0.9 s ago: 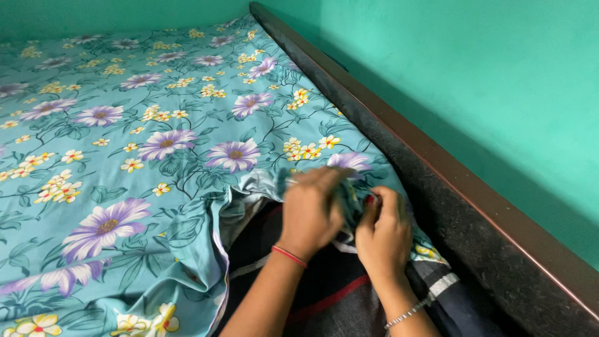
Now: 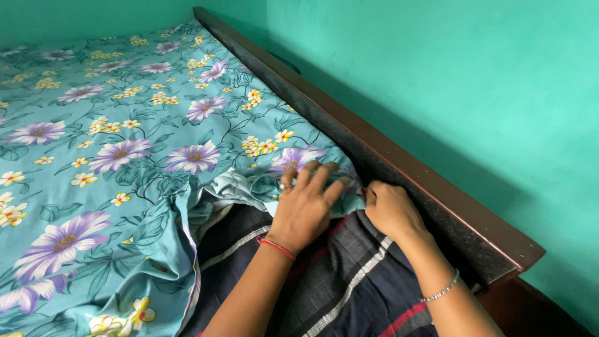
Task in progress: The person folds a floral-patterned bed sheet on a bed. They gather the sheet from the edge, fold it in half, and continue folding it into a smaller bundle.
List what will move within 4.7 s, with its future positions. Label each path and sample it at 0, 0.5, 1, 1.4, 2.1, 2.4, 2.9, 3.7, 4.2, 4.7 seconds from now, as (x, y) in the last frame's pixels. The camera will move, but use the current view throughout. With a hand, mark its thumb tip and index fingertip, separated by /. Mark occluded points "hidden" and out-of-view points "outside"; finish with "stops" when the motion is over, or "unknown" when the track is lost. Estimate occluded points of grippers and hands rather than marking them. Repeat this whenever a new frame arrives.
teal floral bed sheet: (140, 154) (148, 162) (158, 153) (157, 154) (150, 153) (152, 151) (149, 154) (152, 153) (159, 152) (152, 154)
left hand: (326, 199)/(345, 176) (325, 193)/(323, 181) (339, 199)/(330, 187) (314, 179)/(320, 162) (306, 169)/(306, 161) (297, 178)/(302, 158) (328, 190)/(329, 175) (322, 180)/(326, 170) (306, 173)/(309, 159) (328, 180)/(330, 168)
right hand: (370, 192)/(371, 196) (363, 177)/(360, 176) (364, 181)/(361, 179) (342, 192)/(348, 182) (337, 200)/(352, 194) (341, 199)/(350, 187) (342, 199)/(351, 189) (346, 202)/(345, 191) (347, 203)/(346, 185) (337, 186)/(345, 178)

